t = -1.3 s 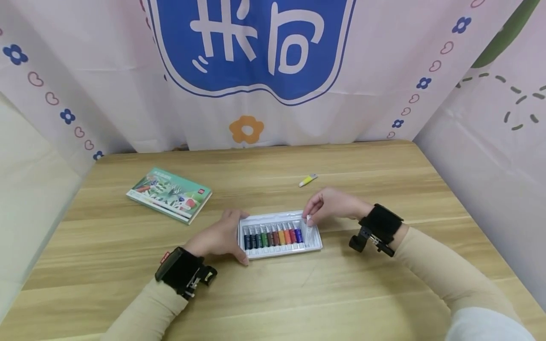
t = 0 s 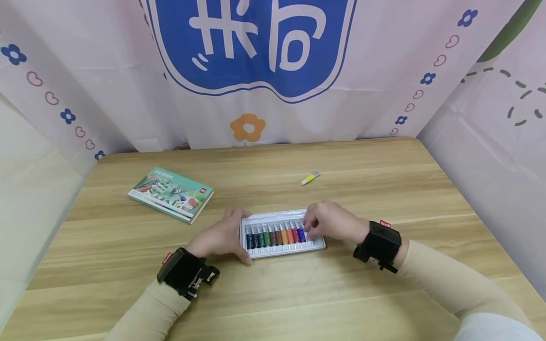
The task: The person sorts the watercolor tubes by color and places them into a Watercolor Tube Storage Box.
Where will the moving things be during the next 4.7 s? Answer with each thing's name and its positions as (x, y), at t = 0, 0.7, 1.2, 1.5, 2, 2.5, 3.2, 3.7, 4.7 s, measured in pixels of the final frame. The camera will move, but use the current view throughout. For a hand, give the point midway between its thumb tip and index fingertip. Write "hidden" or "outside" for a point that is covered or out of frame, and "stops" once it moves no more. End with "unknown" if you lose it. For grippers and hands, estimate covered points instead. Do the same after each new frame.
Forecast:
yellow paint tube: (310, 178) (310, 178) (309, 178) (309, 179) (308, 182) (308, 188) (308, 202) (318, 227) (313, 232)
right hand: (298, 234) (297, 212) (300, 179) (301, 179) (303, 182) (304, 187) (304, 196) (304, 213) (304, 230)

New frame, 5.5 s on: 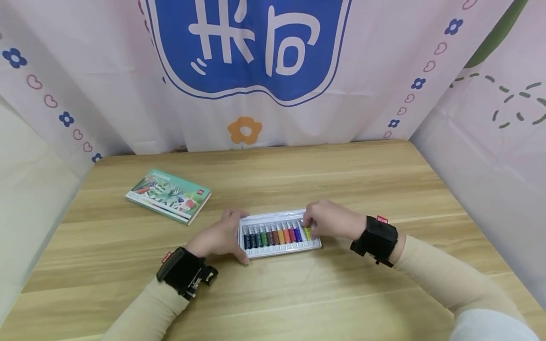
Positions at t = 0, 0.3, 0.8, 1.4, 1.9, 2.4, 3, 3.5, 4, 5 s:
white paint tube: (303, 234) (300, 235) (305, 241) (298, 234) (298, 234) (298, 234) (298, 234) (298, 236) (314, 237) (327, 247)
yellow paint tube: (308, 233) (306, 235) (308, 247) (300, 240) (300, 240) (300, 240) (300, 240) (301, 242) (317, 242) (332, 252)
white tray of paint tubes: (279, 234) (277, 229) (300, 221) (297, 214) (297, 215) (297, 215) (297, 215) (298, 215) (310, 218) (317, 227)
green illustrated watercolor box: (168, 196) (168, 196) (168, 196) (168, 196) (168, 196) (168, 196) (168, 196) (168, 196) (173, 197) (248, 195)
left hand: (241, 237) (241, 225) (265, 198) (269, 202) (269, 202) (269, 202) (269, 203) (268, 208) (158, 197) (224, 188)
right hand: (301, 232) (292, 215) (308, 217) (300, 199) (295, 205) (303, 223) (297, 227) (300, 207) (313, 211) (322, 217)

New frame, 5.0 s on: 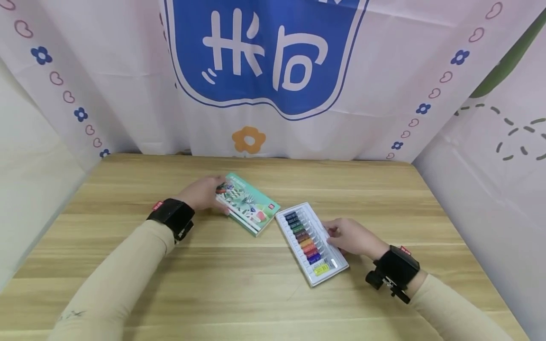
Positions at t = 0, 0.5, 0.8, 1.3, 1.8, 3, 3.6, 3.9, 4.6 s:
white paint tube: (318, 263) (308, 271) (309, 270) (313, 272) (306, 259) hidden hidden hidden hidden
yellow paint tube: (322, 269) (313, 277) (314, 276) (318, 278) (312, 263) hidden hidden hidden hidden
white tray of paint tubes: (311, 242) (298, 251) (298, 251) (300, 252) (293, 243) (278, 223) hidden hidden hidden
green illustrated watercolor box: (245, 203) (249, 204) (250, 204) (250, 205) (249, 205) (250, 207) (250, 205) (254, 206) (273, 218)
left hand: (222, 194) (225, 197) (225, 198) (225, 198) (225, 198) (225, 197) (226, 198) (223, 202) (235, 224)
right hand: (316, 233) (302, 236) (301, 238) (301, 236) (295, 231) (272, 214) (264, 210) (280, 202) (297, 216)

